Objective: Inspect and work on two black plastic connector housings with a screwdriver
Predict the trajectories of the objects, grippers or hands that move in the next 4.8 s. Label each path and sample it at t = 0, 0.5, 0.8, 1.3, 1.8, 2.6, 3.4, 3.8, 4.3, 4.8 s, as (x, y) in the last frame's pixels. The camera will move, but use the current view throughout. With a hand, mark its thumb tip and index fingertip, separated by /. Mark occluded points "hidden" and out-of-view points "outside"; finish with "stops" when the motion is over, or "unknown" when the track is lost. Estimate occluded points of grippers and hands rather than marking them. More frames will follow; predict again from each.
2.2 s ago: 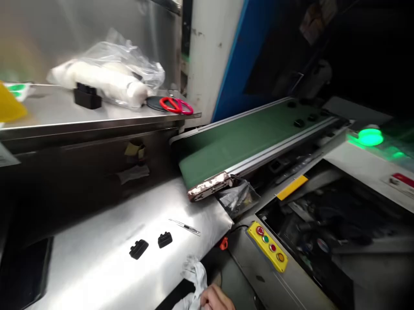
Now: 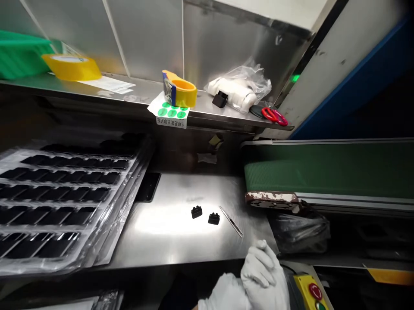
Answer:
black plastic connector housing: (197, 212) (197, 212) (197, 212) (200, 210) (221, 209) (199, 223) (197, 225) (201, 220) (201, 235) (198, 234)
black plastic connector housing: (213, 219) (213, 219) (214, 218) (216, 218) (238, 210) (225, 229) (223, 229) (226, 229) (227, 234) (228, 236)
slim silver utility knife: (231, 221) (227, 213) (227, 208) (230, 213) stops
left hand: (255, 291)/(251, 295) (255, 248)/(255, 245) unknown
right hand: (263, 243)/(266, 248) (247, 202)/(243, 202) (240, 188)/(227, 184) (217, 214)/(215, 202) (241, 206)/(233, 192) (219, 235)/(214, 210) (216, 228)/(212, 211) (221, 227)/(214, 209) (218, 228)/(215, 215) (220, 224)/(217, 197)

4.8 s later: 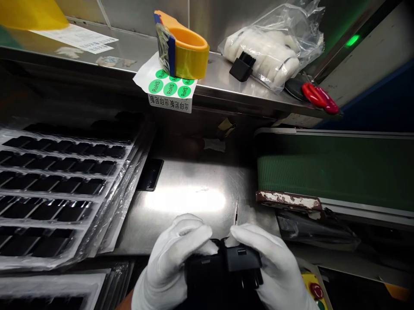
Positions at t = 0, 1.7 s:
black plastic connector housing: (243, 265) (233, 249)
left hand: (209, 255)/(212, 233) (209, 252)/(202, 253)
right hand: (236, 260)/(236, 233) (231, 256)/(216, 243)

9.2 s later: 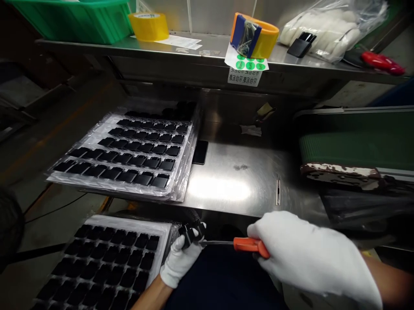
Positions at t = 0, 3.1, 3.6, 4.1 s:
black plastic connector housing: hidden (186, 280) (220, 220) (239, 186)
black plastic connector housing: hidden (181, 254) (214, 202) (237, 176)
orange-handled screwdriver: (245, 245) (249, 234) hidden hidden
right hand: (269, 253)/(268, 260) (177, 243)/(167, 256) (221, 213)/(214, 194) (239, 183)/(233, 170)

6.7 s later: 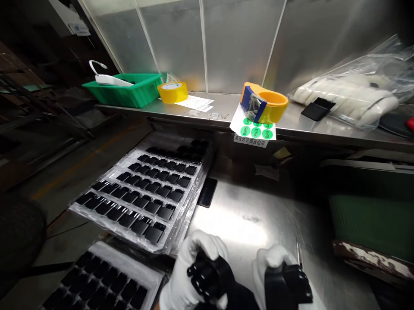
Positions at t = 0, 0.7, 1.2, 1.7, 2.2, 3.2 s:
black plastic connector housing: (210, 276) (218, 259) (218, 247) (215, 274) (226, 300) (210, 299)
black plastic connector housing: (287, 287) (266, 273) (255, 251) (252, 286) (259, 296) (251, 286)
left hand: outside/(213, 267) (222, 266)/(219, 274) (221, 249)/(225, 261) (229, 290)/(229, 269) (234, 294)/(243, 287) (199, 289)/(215, 297)
right hand: (275, 289)/(267, 270) (254, 283)/(257, 258) (258, 248)/(246, 254) (244, 295)/(241, 267) (254, 300)/(252, 270) (257, 289)/(243, 297)

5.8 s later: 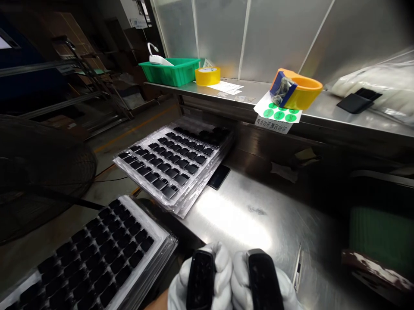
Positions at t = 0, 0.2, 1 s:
black plastic connector housing: hidden (221, 267) (241, 251)
black plastic connector housing: (264, 280) (261, 268) (266, 260)
right hand: (267, 287)/(250, 286) (266, 264)/(251, 271) (269, 255)/(260, 265)

